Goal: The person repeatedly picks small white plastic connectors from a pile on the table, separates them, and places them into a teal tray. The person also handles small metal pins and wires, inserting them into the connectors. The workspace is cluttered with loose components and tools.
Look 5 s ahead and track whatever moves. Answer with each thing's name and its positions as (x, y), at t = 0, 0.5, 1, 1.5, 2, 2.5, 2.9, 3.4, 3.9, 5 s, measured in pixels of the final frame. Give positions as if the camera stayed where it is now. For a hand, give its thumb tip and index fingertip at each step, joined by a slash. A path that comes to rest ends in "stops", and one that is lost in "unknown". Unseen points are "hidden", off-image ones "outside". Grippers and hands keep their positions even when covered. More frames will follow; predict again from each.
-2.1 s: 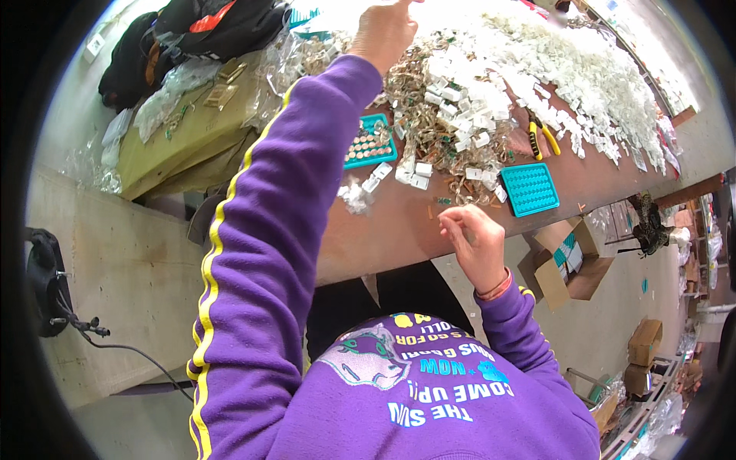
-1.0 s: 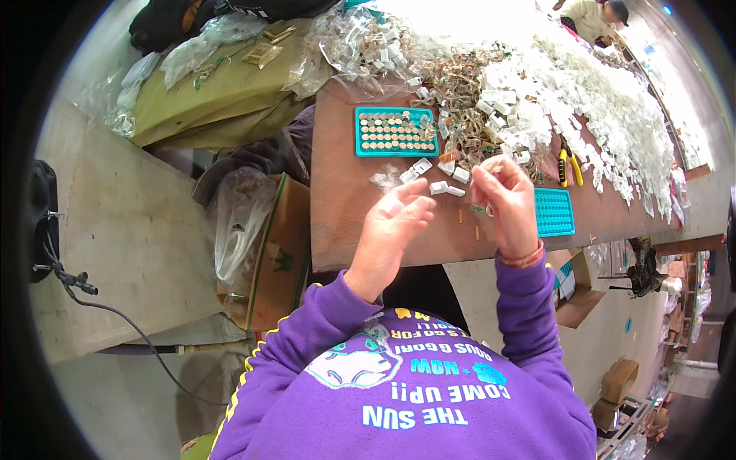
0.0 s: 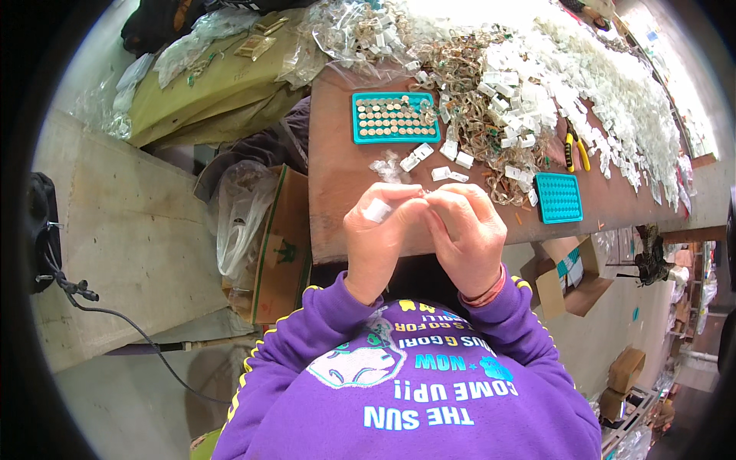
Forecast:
white hinged plastic battery case: (376, 210) (394, 197) (405, 191) (433, 225) (413, 207) (399, 203) (413, 205) (411, 200) (411, 197) (379, 143)
coiled wire with small circuit board: (425, 194) (441, 227) (434, 233) (456, 273) (450, 224) (441, 217) (429, 250) (425, 252) (429, 241) (397, 185)
left hand: (419, 203)/(417, 191) (405, 207)/(410, 185) (411, 214)/(396, 195) (428, 250)/(419, 231) (416, 217)/(405, 213) (401, 209)/(393, 208) (408, 221)/(400, 212) (411, 207)/(399, 205) (410, 212)/(397, 203) (368, 151)/(373, 146)
right hand: (430, 210)/(433, 199) (443, 200)/(435, 195) (426, 207)/(417, 206) (433, 245)/(432, 235) (433, 231)/(435, 227) (459, 209)/(434, 202) (429, 226)/(416, 237) (423, 239)/(422, 237) (430, 225)/(431, 223) (446, 111)/(443, 102)

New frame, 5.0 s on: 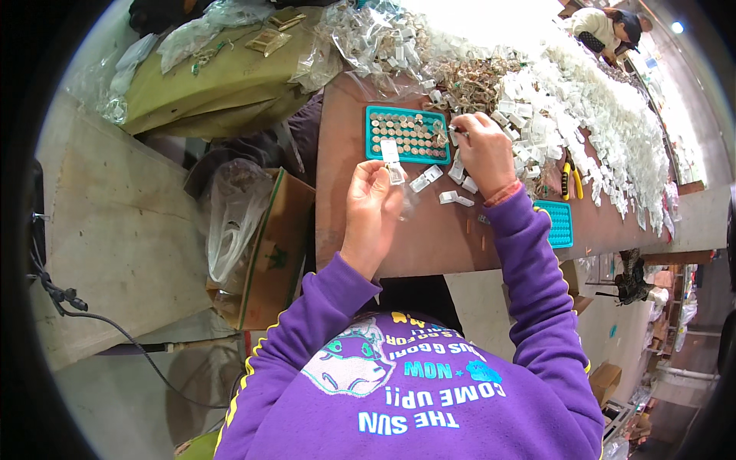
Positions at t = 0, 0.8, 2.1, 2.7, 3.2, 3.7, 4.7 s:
white hinged plastic battery case: (392, 161) (398, 162) (398, 157) (403, 158) (419, 166) (406, 158) (400, 156)
left hand: (380, 168)/(385, 163) (386, 168)/(389, 164) (384, 164)/(389, 158) (394, 168)/(395, 163) (406, 172)/(409, 167) (391, 167)/(398, 164) (386, 164)/(389, 157)
right hand: (457, 134)/(455, 124) (462, 126)/(451, 117) (425, 119)/(425, 114) (416, 174)/(414, 167) (432, 181)/(425, 167) (417, 188)/(404, 168) (430, 124)/(433, 119)

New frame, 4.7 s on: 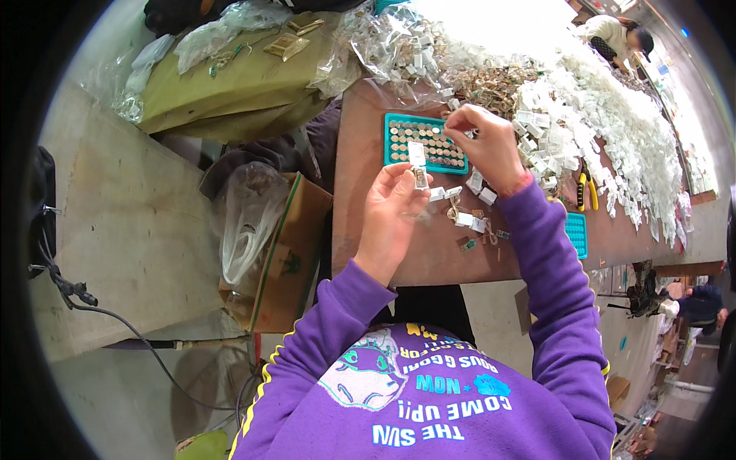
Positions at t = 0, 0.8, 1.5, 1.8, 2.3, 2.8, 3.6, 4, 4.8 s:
white hinged plastic battery case: (419, 164) (431, 172) (436, 182) (433, 188) (424, 192) (434, 192) (408, 164) (419, 165) (439, 223)
coiled wire with small circuit board: (415, 215) (420, 220) (424, 231) (422, 228) (413, 227) (429, 227) (410, 202) (421, 204) (432, 256)
thin orange strip tool: hidden hidden hidden hidden hidden hidden (508, 259) (488, 262) (443, 270)
left hand: (405, 172)/(408, 166) (417, 178)/(421, 172) (417, 185)/(428, 176) (420, 180)/(428, 174) (409, 176)/(423, 175) (413, 183)/(430, 178) (392, 165)/(396, 152) (402, 167)/(407, 153) (427, 219)/(433, 207)
right hand: (448, 133)/(452, 128) (440, 178)/(441, 176) (449, 168)/(449, 150) (437, 179)/(441, 173) (431, 204)/(423, 178) (434, 203)/(433, 182) (515, 267)/(515, 260) (489, 270)/(494, 257) (459, 270)/(459, 267)

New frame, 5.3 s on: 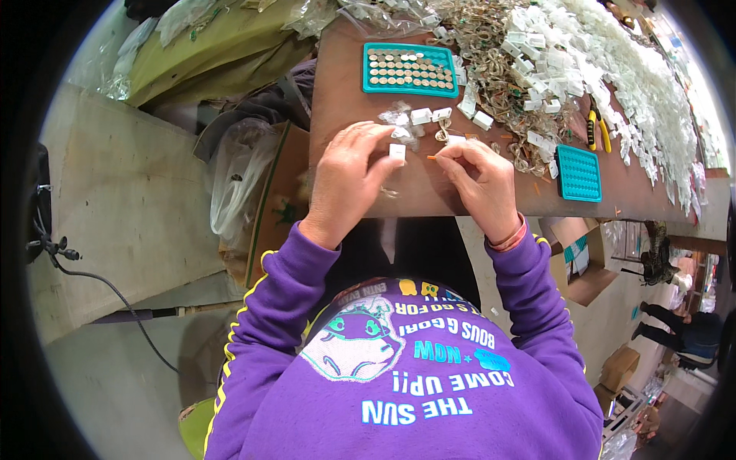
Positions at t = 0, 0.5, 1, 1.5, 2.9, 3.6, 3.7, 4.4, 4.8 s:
white hinged plastic battery case: (397, 153) (404, 161) (409, 161) stops
coiled wire with small circuit board: (389, 192) (397, 197) (403, 197) (405, 197) stops
thin orange strip tool: (432, 158) (410, 150) hidden hidden hidden hidden hidden hidden hidden
left hand: (394, 159)/(387, 133) (399, 168)/(397, 148) (406, 169)/(395, 153) (407, 167)/(401, 149) (408, 170)/(402, 151) stops
right hand: (440, 163)/(443, 157) (419, 156)/(421, 150) (412, 167)/(410, 149) (422, 154)/(426, 150) (421, 167)/(418, 148) (422, 158)/(422, 152) (424, 157)/(423, 151) (428, 161)/(430, 153) (416, 175)/(421, 154)

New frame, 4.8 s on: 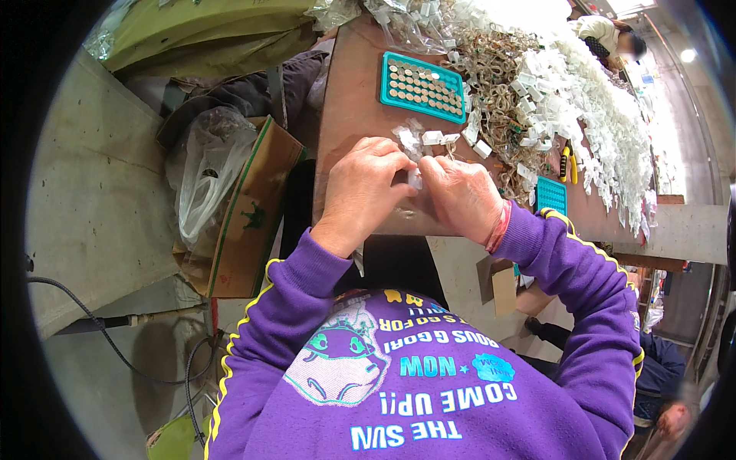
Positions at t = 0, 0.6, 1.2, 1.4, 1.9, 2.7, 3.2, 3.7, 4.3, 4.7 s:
white hinged plastic battery case: (415, 178) (415, 179) (416, 178) (416, 179) (417, 178) (417, 177) (418, 178) (418, 179) (403, 160) (394, 140)
coiled wire with small circuit board: (407, 212) (407, 212) (407, 212) (407, 211) (408, 211) (408, 211) (409, 211) (410, 210) (402, 200) (399, 185)
thin orange strip tool: hidden hidden hidden hidden hidden (428, 170) hidden hidden (443, 189) hidden
right hand: (415, 193)/(424, 173) (421, 190)/(424, 175) (427, 181)/(430, 175) (418, 190)/(422, 173) (427, 188)/(425, 170) (438, 184)/(443, 170) (436, 184)/(438, 173) (423, 190)/(422, 169) (453, 192)/(453, 185) (447, 179)/(449, 166)

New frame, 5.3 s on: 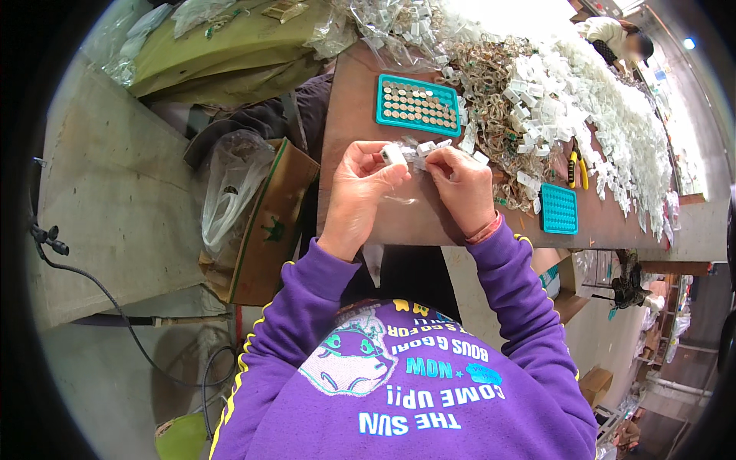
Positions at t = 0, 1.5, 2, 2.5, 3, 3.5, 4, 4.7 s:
white hinged plastic battery case: (393, 155) (422, 178) (423, 180) (422, 183) (435, 195) hidden hidden hidden
coiled wire with small circuit board: (400, 200) (398, 216) (402, 216) (405, 219) (414, 228) hidden hidden hidden
white hinged plastic battery case: (432, 147) (432, 147) (432, 147) (432, 147) (432, 147) (432, 147) (447, 128) (400, 138)
coiled wire with small circuit board: (444, 162) (444, 162) (444, 162) (444, 162) (444, 162) (444, 162) (444, 162) (465, 143)
left hand: (400, 168)/(389, 145) (409, 168)/(422, 165) (413, 170)/(422, 168) (414, 173)/(423, 172) (431, 192)/(435, 189) (442, 108)/(440, 98) (430, 130)/(428, 118) (403, 123)/(408, 116)
right hand: (429, 164)/(431, 160) (433, 175)/(436, 172) (432, 182)/(435, 179) (433, 183)/(438, 180) (452, 191)/(455, 184) (494, 223)/(492, 221) (478, 191)/(480, 188) (473, 141)/(467, 129)

